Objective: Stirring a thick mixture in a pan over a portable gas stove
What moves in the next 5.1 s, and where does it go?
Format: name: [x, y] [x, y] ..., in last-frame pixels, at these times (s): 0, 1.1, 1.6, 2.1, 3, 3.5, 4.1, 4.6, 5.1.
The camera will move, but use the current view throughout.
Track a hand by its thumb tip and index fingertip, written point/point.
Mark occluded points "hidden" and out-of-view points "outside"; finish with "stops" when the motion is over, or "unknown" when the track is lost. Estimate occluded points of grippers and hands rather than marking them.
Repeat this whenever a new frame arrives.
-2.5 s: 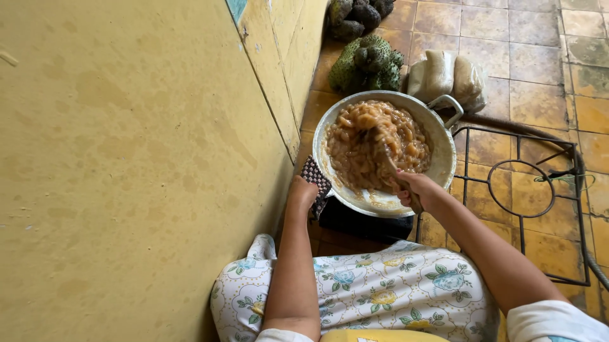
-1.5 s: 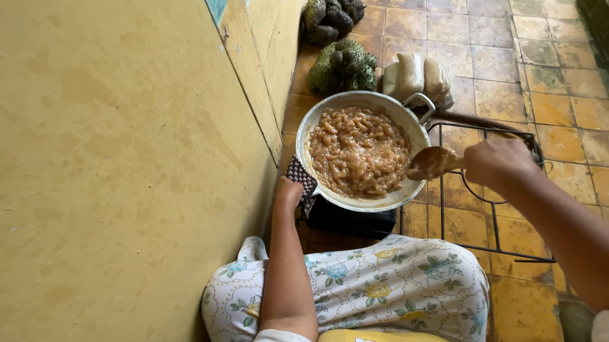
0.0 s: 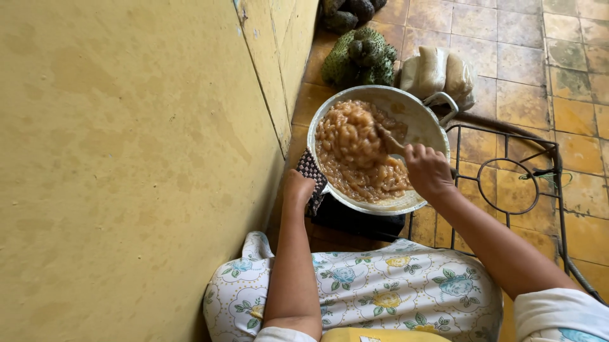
wooden spatula: [403, 151] [392, 176] [417, 169] [414, 159] [373, 192] [378, 151] [368, 186] [369, 137] [374, 188]
left hand: [305, 187]/[302, 182] [306, 183]/[299, 177] [306, 184]/[299, 178] [307, 180]/[299, 176] [297, 184]/[291, 171] [298, 181]/[294, 174] [300, 181]/[296, 176] stops
right hand: [418, 163]/[413, 150] [390, 186]/[403, 183] [426, 167]/[425, 171] [433, 177]/[434, 171] [391, 204]/[393, 201] [379, 158]/[382, 162] [391, 196]/[393, 198] [375, 148]/[381, 152] [395, 196]/[394, 201]

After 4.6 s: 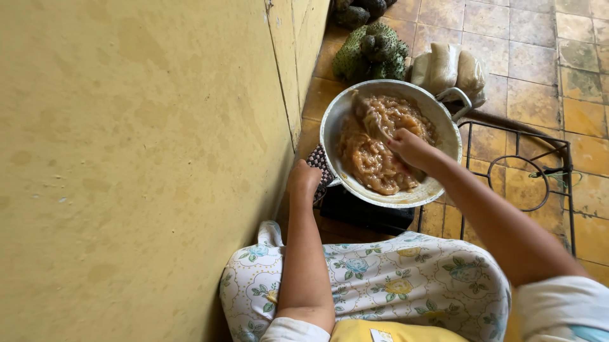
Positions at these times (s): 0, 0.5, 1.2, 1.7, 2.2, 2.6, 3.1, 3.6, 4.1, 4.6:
wooden spatula: [383, 131] [387, 181] [484, 163] [413, 143] [485, 170] [422, 150] [472, 150] [412, 179] [429, 156] [422, 159]
right hand: [388, 142]/[393, 146] [408, 190]/[406, 195] [500, 173]/[503, 163] [436, 159]/[433, 150] [505, 179]/[511, 183] [439, 164]/[438, 156] [497, 157]/[494, 149] [411, 193]/[419, 186] [436, 160]/[433, 166] [440, 181]/[442, 189]

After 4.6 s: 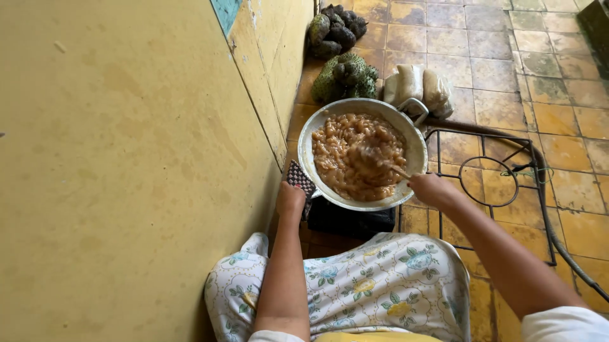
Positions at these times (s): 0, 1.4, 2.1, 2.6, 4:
wooden spatula: [392, 167] [420, 182] [420, 182] [413, 183] [392, 119]
checkered woven potholder: [301, 183] outside [292, 186] [301, 194] [305, 196]
left hand: [294, 188]/[287, 186] outside [293, 190]/[290, 190] [297, 194]/[303, 199] [304, 199]/[304, 203]
right hand: [411, 185]/[416, 192] [420, 216]/[417, 201] [398, 203]/[392, 188] [428, 201]/[437, 192] [410, 121]/[406, 115]

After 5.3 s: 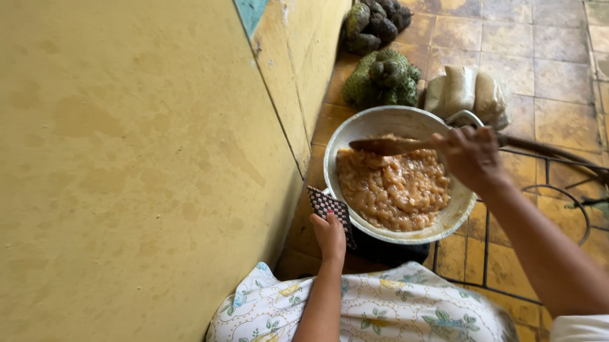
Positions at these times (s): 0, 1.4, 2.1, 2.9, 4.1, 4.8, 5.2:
wooden spatula: [419, 144] [434, 177] [474, 210] [432, 191] [470, 197] [475, 167] [448, 222]
right hand: [439, 138]/[440, 135] [452, 196]/[453, 185] [498, 227]/[506, 225] [442, 195]/[438, 205] [484, 204]/[495, 211] [511, 184]/[504, 174] [475, 239]/[474, 228]

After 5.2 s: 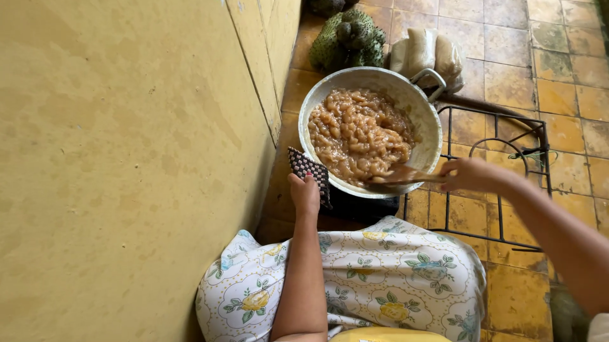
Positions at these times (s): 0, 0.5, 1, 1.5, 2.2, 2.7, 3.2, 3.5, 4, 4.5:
wooden spatula: [419, 178] [369, 154] [416, 142] [446, 140] [354, 171] [385, 140] [414, 151] [457, 155] [399, 130] [432, 153]
right hand: [442, 190]/[441, 182] [374, 159]/[374, 159] [427, 150]/[418, 151] [471, 145]/[475, 146] [368, 188]/[369, 179] [387, 143]/[384, 145] [442, 159]/[444, 165] [477, 159]/[477, 164] [425, 135]/[416, 122] [449, 164]/[449, 161]

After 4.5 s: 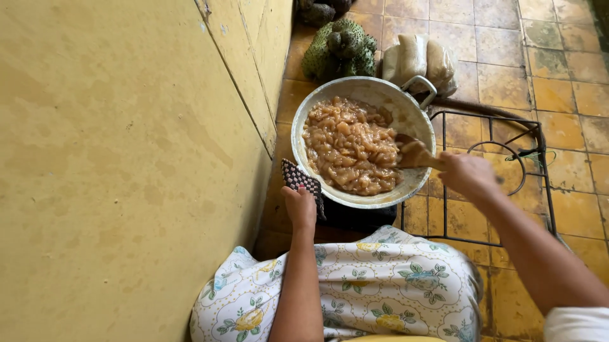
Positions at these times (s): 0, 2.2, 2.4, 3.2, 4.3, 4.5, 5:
wooden spatula: [428, 160] [406, 137] [396, 161] [356, 166] [414, 193] [389, 172] [430, 189]
right hand: [445, 171]/[445, 167] [423, 162]/[427, 159] [414, 192]/[419, 170] [376, 177]/[374, 178] [448, 177]/[450, 188] [416, 182]/[411, 182] [471, 181]/[468, 181]

